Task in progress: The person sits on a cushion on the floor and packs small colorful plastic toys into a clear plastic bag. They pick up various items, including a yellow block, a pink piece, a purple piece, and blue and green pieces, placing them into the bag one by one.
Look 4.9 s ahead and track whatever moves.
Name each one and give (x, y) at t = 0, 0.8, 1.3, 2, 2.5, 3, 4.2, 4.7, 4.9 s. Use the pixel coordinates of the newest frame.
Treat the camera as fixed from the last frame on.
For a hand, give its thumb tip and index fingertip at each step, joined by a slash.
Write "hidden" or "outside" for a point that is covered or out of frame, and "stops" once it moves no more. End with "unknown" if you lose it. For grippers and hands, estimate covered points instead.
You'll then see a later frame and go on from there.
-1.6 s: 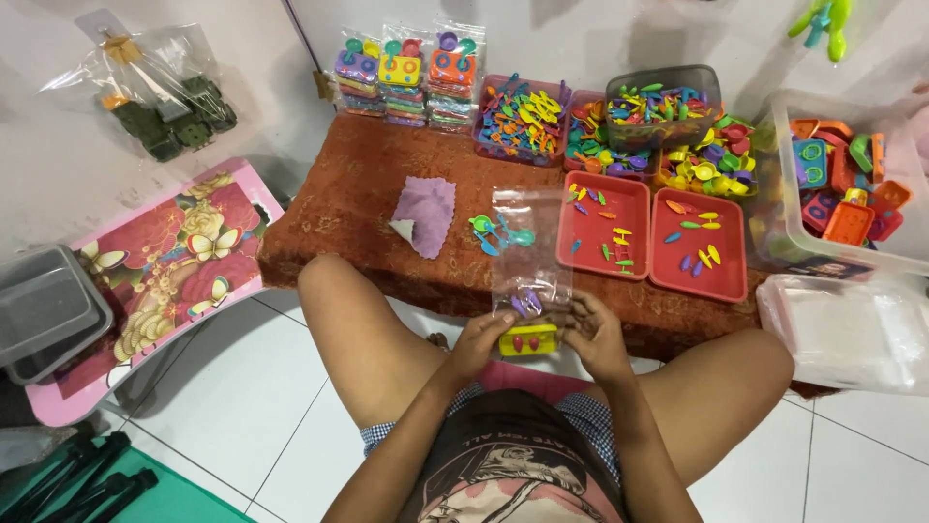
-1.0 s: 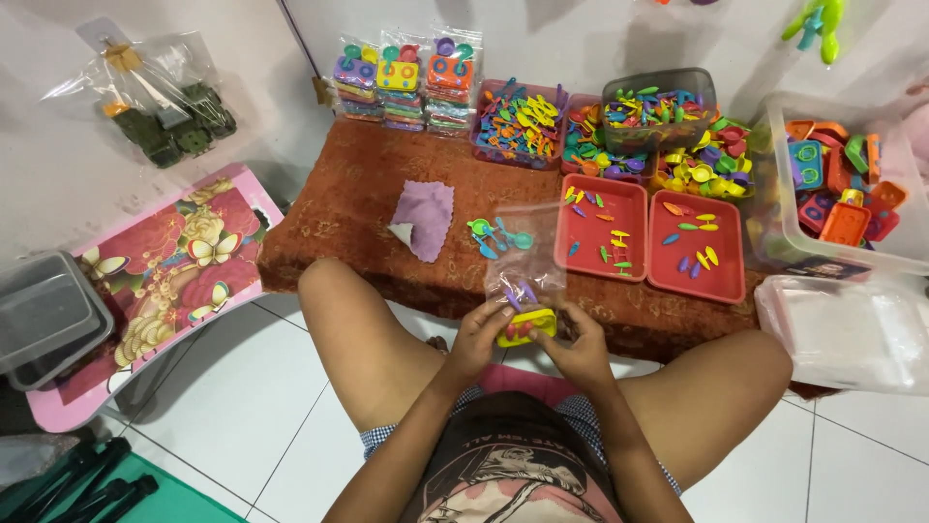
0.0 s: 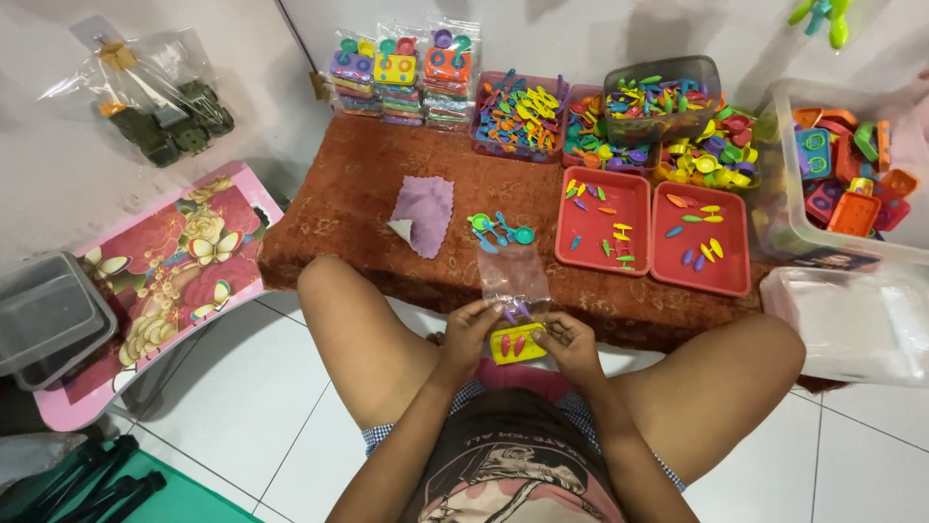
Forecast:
clear plastic bag: (515, 298) (510, 288) (519, 292) (531, 313) (532, 310) (522, 300) (506, 301) (513, 292) (513, 293)
purple toy piece: (515, 312) (519, 317) (523, 314) (534, 323) (532, 323) (526, 315) (515, 312) (527, 302) (526, 303)
left hand: (507, 306)/(509, 301) (509, 312)/(507, 301) (513, 316)/(513, 311) (525, 328)/(526, 321) (540, 354)/(532, 314) (527, 335)/(522, 305) (508, 304)/(509, 303) (522, 296)/(522, 293) (524, 289)/(522, 284)
right hand: (533, 332)/(532, 315) (527, 325)/(527, 312) (534, 318)/(534, 310) (543, 310)/(544, 305) (543, 311)/(546, 306) (519, 339)/(533, 305) (533, 320)/(539, 301) (541, 314)/(550, 299) (542, 313)/(550, 296)

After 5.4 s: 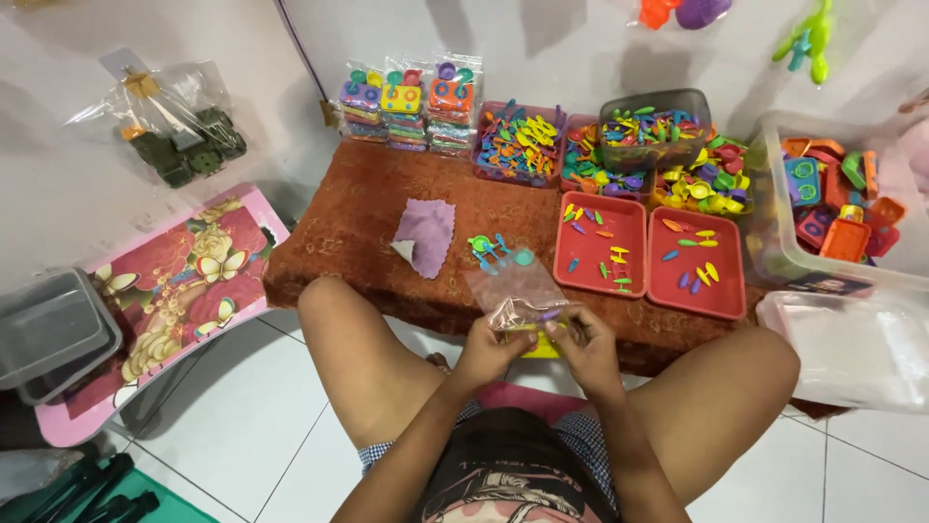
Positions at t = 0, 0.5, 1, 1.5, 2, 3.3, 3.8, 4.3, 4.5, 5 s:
clear plastic bag: (520, 301) (526, 306) (537, 303) (527, 314) (528, 313) (522, 327) (520, 319) (485, 299) (457, 280) (439, 283)
yellow toy stove block: (536, 344) (543, 345) (531, 335) (532, 342) (531, 347) (530, 347) (528, 346) (500, 357) (465, 322) (448, 322)
purple toy piece: (547, 315) (549, 322) (549, 331) (543, 330) (539, 341) hidden (537, 348) hidden hidden hidden
pink toy piece: hidden hidden hidden (526, 340) (518, 341) hidden hidden (491, 364) hidden hidden
left hand: (543, 339)/(537, 319) (541, 341)/(537, 327) (544, 347)/(536, 328) (530, 347)/(524, 323) (529, 344)/(528, 326) (527, 346)/(528, 329) (525, 342)/(524, 325) (470, 291)/(487, 272) (449, 282)/(463, 272) (426, 285)/(441, 276)
right hand: (549, 324)/(553, 315) (551, 317)/(552, 324) (560, 309)/(559, 304) (548, 347)/(554, 304) (547, 329)/(545, 318) (541, 329)/(554, 326) (549, 334)/(554, 324) (521, 343)/(519, 334) (512, 330)/(508, 311) (491, 244)/(491, 232)

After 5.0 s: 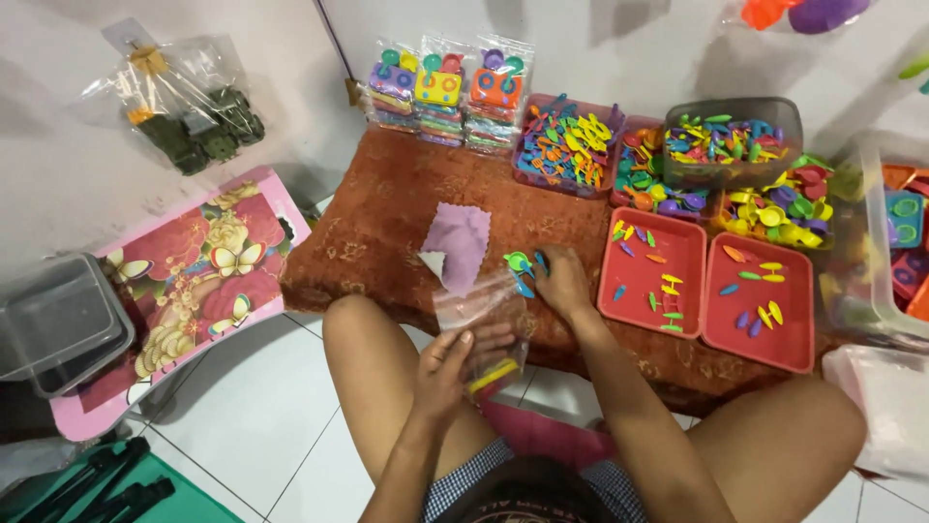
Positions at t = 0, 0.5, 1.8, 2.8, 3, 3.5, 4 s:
clear plastic bag: (485, 331) (524, 346) (615, 428) (601, 437) (599, 436) (594, 430) (602, 408)
yellow toy stove block: (493, 378) (511, 399) (586, 479) (583, 480) (583, 477) (582, 464) (581, 451)
blue toy utensil set: (531, 276) (567, 291) (636, 395) (608, 431) (603, 438) (600, 419) (604, 405)
left hand: (471, 333)/(487, 323) (512, 347)/(532, 322) (607, 440)/(619, 417) (606, 433)/(616, 401) (601, 429)/(615, 403) (608, 430)/(613, 395) (582, 443)/(589, 420)
right hand: (534, 265)/(534, 251) (592, 289)/(597, 286) (671, 390)/(689, 372) (631, 404)/(636, 392) (628, 409)/(628, 401) (626, 388)/(619, 377) (627, 384)/(617, 365)

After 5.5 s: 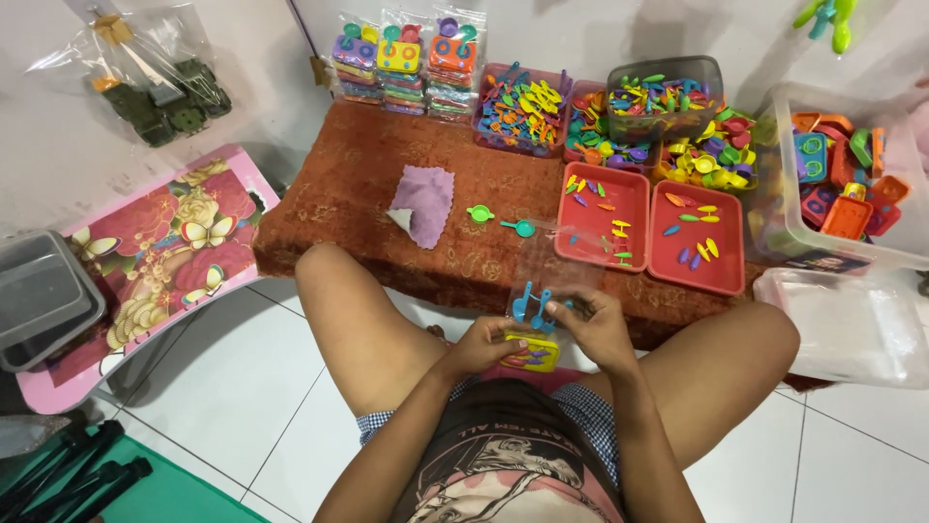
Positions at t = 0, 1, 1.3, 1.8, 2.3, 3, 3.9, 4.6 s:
blue toy utensil set: (531, 308) (535, 324) (540, 324) (534, 322) (528, 317) (532, 324) (530, 325) (531, 337)

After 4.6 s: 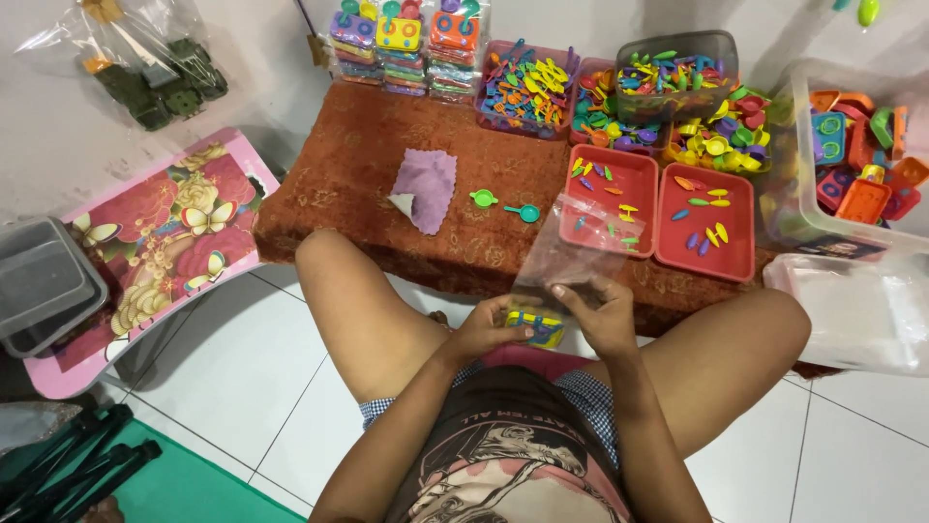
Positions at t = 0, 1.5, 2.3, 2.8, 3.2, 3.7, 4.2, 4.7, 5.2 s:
clear plastic bag: (566, 272) (476, 256) (543, 296) (555, 305) (551, 302) (547, 301) (551, 293) (550, 282) (535, 285)
yellow toy stove block: (534, 327) (490, 314) (530, 358) (537, 363) (537, 359) (536, 357) (539, 359) (531, 343) (528, 337)
teal toy frying pan: (527, 212) (517, 213) (576, 224) (594, 237) (571, 261) (549, 295) (554, 300) (547, 302) (519, 322)
left hand: (537, 334)/(540, 303) (480, 272)/(499, 269) (540, 326)/(555, 338) (557, 330)/(566, 337) (558, 326)/(568, 335) (549, 326)/(556, 305) (554, 342)/(557, 311) (542, 356)/(549, 329) (539, 346)/(540, 330)
right hand: (552, 287)/(557, 278) (528, 216)/(524, 211) (553, 256)/(569, 226) (578, 252)/(586, 236) (573, 260)/(572, 254) (577, 248)/(578, 219) (562, 282)/(561, 275) (560, 277)/(561, 267) (535, 311)/(543, 283)

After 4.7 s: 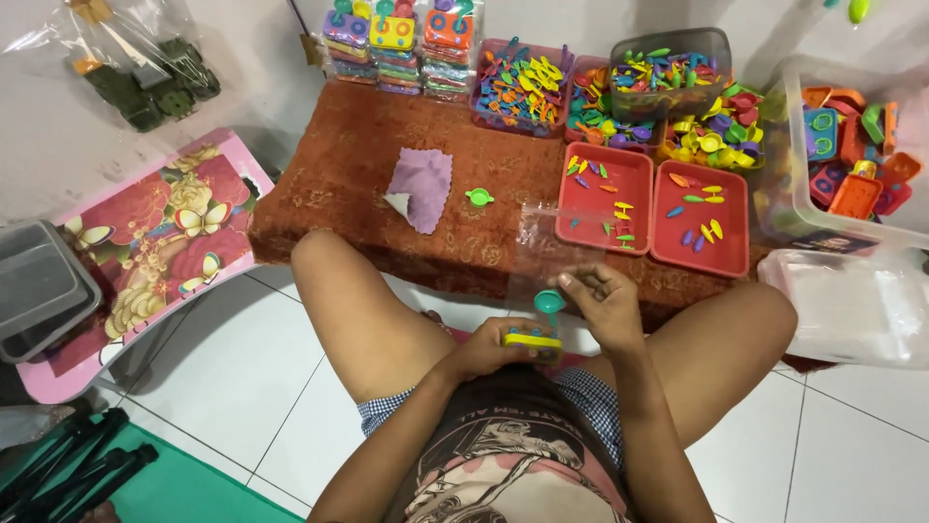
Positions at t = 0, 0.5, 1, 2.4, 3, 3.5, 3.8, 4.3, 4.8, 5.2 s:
clear plastic bag: (550, 282) (535, 285) (515, 262) (519, 285) (519, 285) (528, 289) (516, 283) (473, 267) (472, 268) (486, 270)
yellow toy stove block: (531, 343) (528, 337) (523, 326) (519, 325) (520, 325) (522, 331) (515, 324) (487, 313) (484, 310) (495, 319)
teal toy frying pan: (547, 302) (520, 323) (510, 311) (521, 304) (525, 304) (530, 309) (524, 306) (489, 290) (487, 289) (500, 295)
green toy pot: (479, 196) (479, 196) (479, 196) (479, 196) (479, 196) (479, 196) (479, 196) (479, 196) (489, 204) (522, 270)
left hand: (543, 356)/(549, 329) (540, 346)/(540, 330) (538, 331)/(539, 305) (517, 296)/(532, 302) (519, 295)/(528, 302) (522, 301)/(528, 303) (514, 297)/(521, 301) (481, 286)/(483, 295) (478, 280)/(480, 291) (486, 283)/(500, 289)
right hand: (560, 277)/(561, 267) (536, 311)/(543, 283) (543, 306)/(543, 302) (539, 314)/(545, 289) (539, 322)/(548, 277) (544, 301)/(553, 297) (550, 285)/(549, 290) (487, 216)/(487, 207) (483, 210)/(487, 199) (532, 274)/(531, 279)

